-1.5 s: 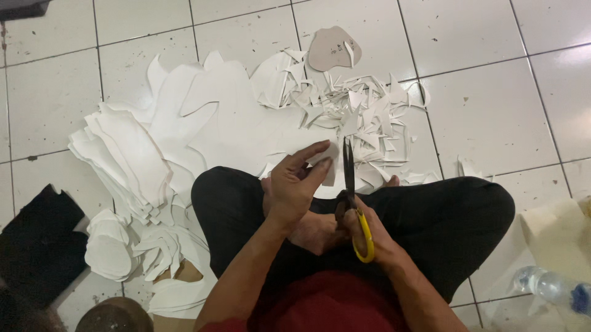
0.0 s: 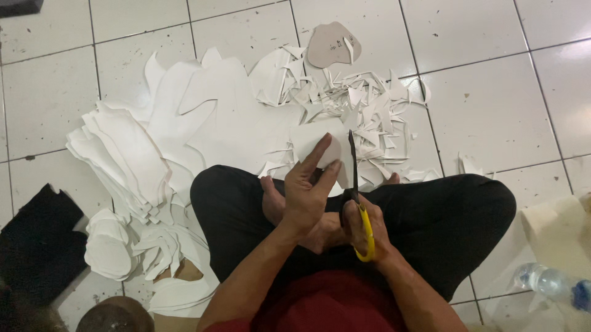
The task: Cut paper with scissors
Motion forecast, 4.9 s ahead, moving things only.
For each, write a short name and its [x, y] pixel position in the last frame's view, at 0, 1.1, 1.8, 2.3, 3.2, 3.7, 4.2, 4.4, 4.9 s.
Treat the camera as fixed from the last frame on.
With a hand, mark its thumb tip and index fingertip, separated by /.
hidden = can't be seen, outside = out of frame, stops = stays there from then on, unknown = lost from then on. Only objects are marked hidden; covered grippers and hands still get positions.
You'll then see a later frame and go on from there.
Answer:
long narrow white paper piece: [321, 148] [323, 153] [315, 156] [319, 163] [320, 154] [315, 157] [325, 160] [322, 165] [330, 172]
left hand: [332, 171]/[326, 145] [320, 163]/[320, 143] [320, 170]/[319, 139] [322, 174]/[318, 138] [325, 175]/[323, 136] [314, 167]/[312, 130] [322, 175]/[323, 143] [316, 166]/[313, 132] [323, 174]/[326, 146]
right hand: [348, 210]/[345, 227] [348, 211]/[344, 223] [352, 221]/[350, 229] [346, 229]/[338, 219] [350, 226]/[344, 200] [353, 241]/[344, 214] [348, 230]/[344, 221] [342, 229]/[340, 220] [343, 222]/[343, 217]

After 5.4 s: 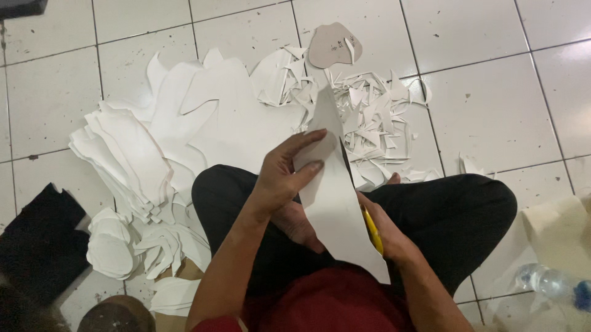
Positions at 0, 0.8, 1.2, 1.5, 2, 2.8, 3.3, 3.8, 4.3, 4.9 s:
yellow-handled scissors: [359, 198] [373, 217] [374, 230] [363, 203] [355, 196] [354, 196] [368, 214] [356, 193] [356, 194] [361, 191]
long narrow white paper piece: [331, 186] [339, 192] [343, 193] [336, 196] [329, 200] [328, 200] [341, 204] [327, 203] stops
left hand: [323, 170]/[325, 138] [331, 172]/[330, 146] [334, 174]/[335, 147] [330, 168]/[328, 150] [327, 173]/[332, 153] [326, 173]/[332, 154] [339, 172]/[337, 152] [332, 181]/[334, 156] [333, 183]/[338, 159] [334, 185]/[335, 151]
right hand: [349, 236]/[338, 200] [354, 206]/[343, 205] [352, 211]/[344, 206] [353, 214]/[345, 210] [357, 208]/[341, 205] [355, 206]/[348, 215] [347, 216]/[346, 224] [354, 211]/[346, 209] [353, 209]/[352, 219] [355, 203]/[354, 214]

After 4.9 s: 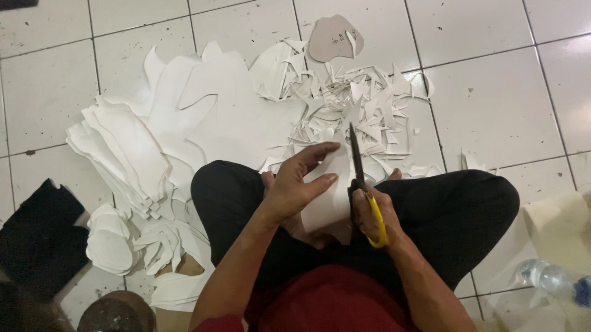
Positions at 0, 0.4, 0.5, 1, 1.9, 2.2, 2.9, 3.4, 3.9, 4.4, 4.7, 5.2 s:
yellow-handled scissors: [362, 187] [388, 167] [392, 167] [383, 169] [376, 142] [377, 141] [379, 142] [434, 138] [482, 149] [450, 169] [453, 163] [431, 182]
long narrow white paper piece: [329, 201] [318, 204] [306, 205] [126, 156] [136, 149] stops
large white paper sheet: [246, 117] [246, 117] [246, 117] [246, 117] [233, 120] [248, 122] [270, 102] [361, 163] [395, 160] [360, 170] [343, 175] [319, 170]
left hand: [335, 182]/[336, 147] [327, 184]/[321, 171] [319, 183]/[314, 172] [119, 203]/[117, 210] [221, 147]/[194, 131] [215, 131]/[202, 127] [230, 78]/[227, 70] [336, 186]/[320, 173] [347, 191]/[343, 209] [323, 179]/[327, 164] [305, 194]/[309, 169] [335, 215]/[322, 221]
right hand: [356, 199]/[355, 211] [387, 176]/[374, 192] [390, 178]/[378, 193] [380, 176]/[370, 192] [361, 156]/[370, 165] [363, 151]/[371, 162] [371, 148]/[366, 160] [402, 153]/[416, 143] [436, 153]/[448, 148] [399, 187]/[410, 159] [399, 179]/[414, 158] [365, 181]/[382, 171]

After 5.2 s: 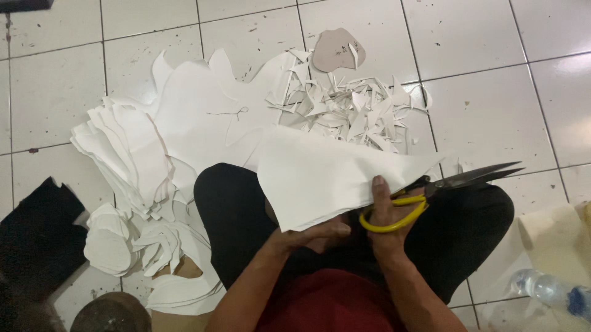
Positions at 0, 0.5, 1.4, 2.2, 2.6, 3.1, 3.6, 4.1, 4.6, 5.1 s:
yellow-handled scissors: [430, 188] [352, 217] [360, 232] [441, 161] [405, 190] [352, 206] [358, 201] [361, 198] [361, 199] [353, 199]
large white paper sheet: [323, 175] [277, 139] [242, 126] [336, 175] [277, 126] [286, 153] [289, 156] [293, 167] [294, 162] [300, 158]
left hand: [338, 218]/[325, 224] [302, 160]/[292, 143] [249, 157]/[248, 143] [303, 189]/[310, 165] [274, 187]/[280, 168] [305, 179]/[306, 173] [303, 184]/[308, 172] [315, 185]/[312, 174] [306, 193]/[299, 169] [292, 171]/[288, 183]
right hand: [367, 186]/[384, 177] [346, 241]/[336, 234] [352, 246]/[347, 240] [390, 173]/[398, 158] [392, 198]/[380, 199] [348, 220]/[334, 213] [354, 219]/[349, 231] [358, 217]/[346, 220] [362, 224]/[359, 236] [348, 213]/[353, 232]

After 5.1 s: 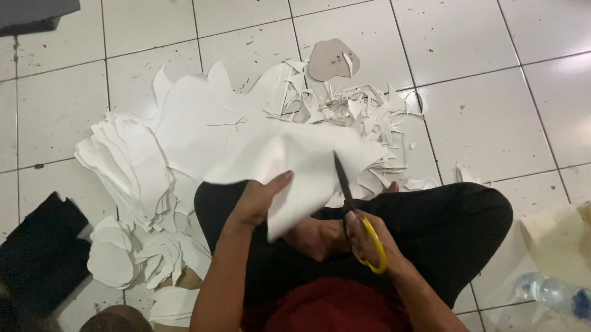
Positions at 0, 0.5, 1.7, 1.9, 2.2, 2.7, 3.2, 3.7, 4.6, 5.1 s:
yellow-handled scissors: [351, 207] [349, 206] [350, 209] [354, 209] [351, 215] [340, 219] [346, 225] [339, 228] [343, 227] [346, 224]
large white paper sheet: [297, 168] [294, 155] [285, 163] [287, 160] [283, 163] [282, 166] [289, 169] [278, 175] [297, 196] [303, 192]
left hand: [289, 181]/[286, 193] [298, 185]/[296, 173] [277, 194]/[275, 169] [277, 195]/[276, 171] [266, 193]/[271, 165] [270, 191]/[272, 165] [264, 197]/[274, 169] [271, 205]/[284, 184] [284, 219]/[302, 197] [300, 173]/[300, 181]
right hand: [347, 221]/[352, 240] [351, 223]/[337, 235] [349, 235]/[345, 241] [352, 227]/[345, 236] [350, 234]/[356, 244] [348, 244]/[334, 249] [347, 246]/[351, 252] [341, 257]/[338, 255] [336, 251]/[343, 249] [338, 244]/[340, 244]

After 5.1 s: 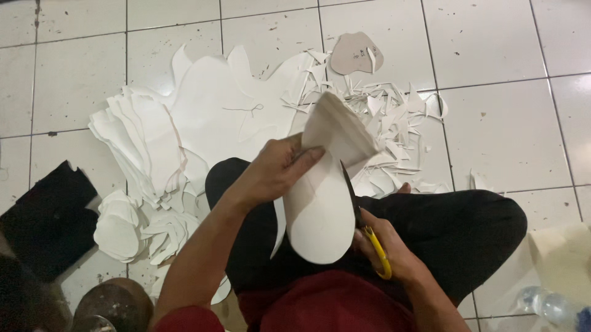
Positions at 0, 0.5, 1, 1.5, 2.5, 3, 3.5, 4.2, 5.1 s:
yellow-handled scissors: [359, 218] [363, 212] [370, 205] [407, 188] [390, 187] [361, 209] [357, 209] [356, 214] [362, 227]
large white paper sheet: [323, 180] [332, 185] [335, 206] [340, 167] [350, 153] [307, 133] [324, 132] [333, 142] [339, 157]
left hand: [323, 161]/[320, 169] [335, 157]/[329, 173] [354, 175]/[355, 191] [337, 130]/[335, 138] [335, 172]/[336, 151] [323, 158]/[320, 129] [325, 180]/[331, 136] [329, 179]/[334, 139] [327, 164]/[334, 144]
right hand: [350, 236]/[351, 237] [357, 228]/[354, 227] [364, 220]/[350, 218] [399, 201]/[388, 205] [380, 197]/[377, 208] [353, 227]/[348, 232] [356, 232]/[350, 236] [354, 232]/[353, 238] [352, 243]/[351, 238]

